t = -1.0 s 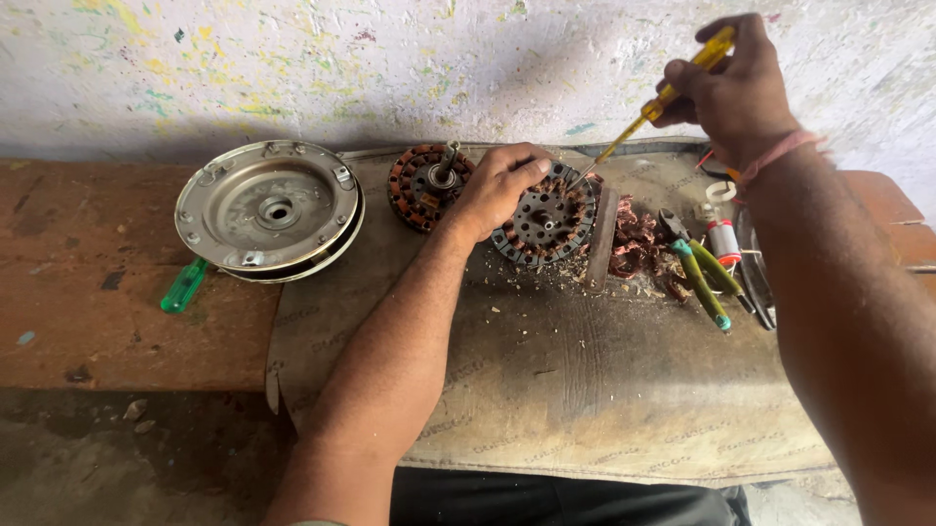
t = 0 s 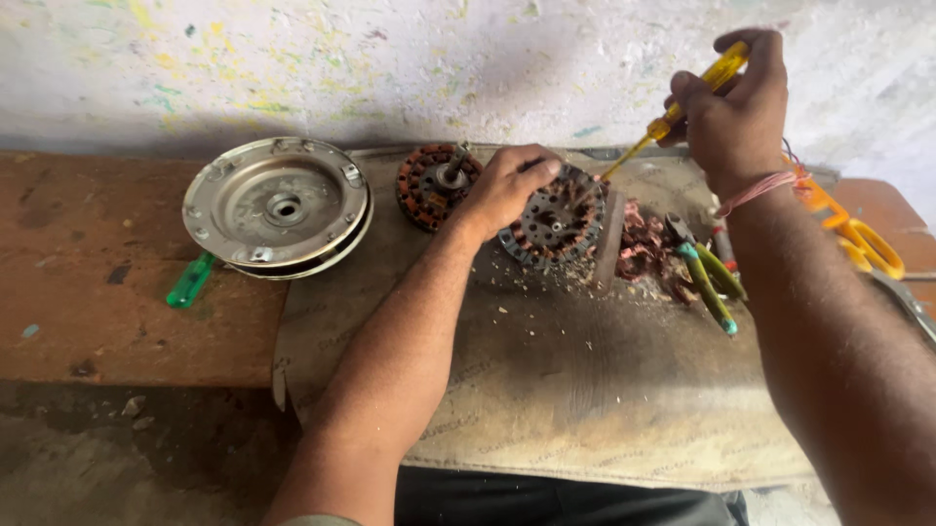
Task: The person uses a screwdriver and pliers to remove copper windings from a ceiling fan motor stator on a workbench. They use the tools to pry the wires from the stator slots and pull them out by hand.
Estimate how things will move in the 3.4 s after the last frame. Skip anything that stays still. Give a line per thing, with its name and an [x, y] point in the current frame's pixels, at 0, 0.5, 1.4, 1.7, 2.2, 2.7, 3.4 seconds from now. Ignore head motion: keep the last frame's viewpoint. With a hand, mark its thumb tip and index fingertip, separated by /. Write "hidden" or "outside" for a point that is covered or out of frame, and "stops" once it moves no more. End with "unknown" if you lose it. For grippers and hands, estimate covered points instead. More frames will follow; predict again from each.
yellow-handled screwdriver: [665, 123] [704, 109] [647, 222] [747, 180] [673, 244] stops
grey fan stator with partly stripped copper windings: [553, 218] [555, 219] [557, 216] [555, 218] [555, 223] [567, 211] [582, 257]
left hand: [558, 168]/[562, 171] [561, 170]/[565, 169] [563, 167]/[568, 170] [565, 170]/[564, 165] [574, 175]/[564, 179] [580, 172]/[563, 167] [579, 308]/[587, 267]
right hand: [679, 76]/[716, 45] [759, 83]/[802, 33] [665, 192]/[717, 154] [757, 194]/[748, 201] [656, 273]/[676, 247] [702, 295]/[728, 288] [716, 293]/[736, 305]

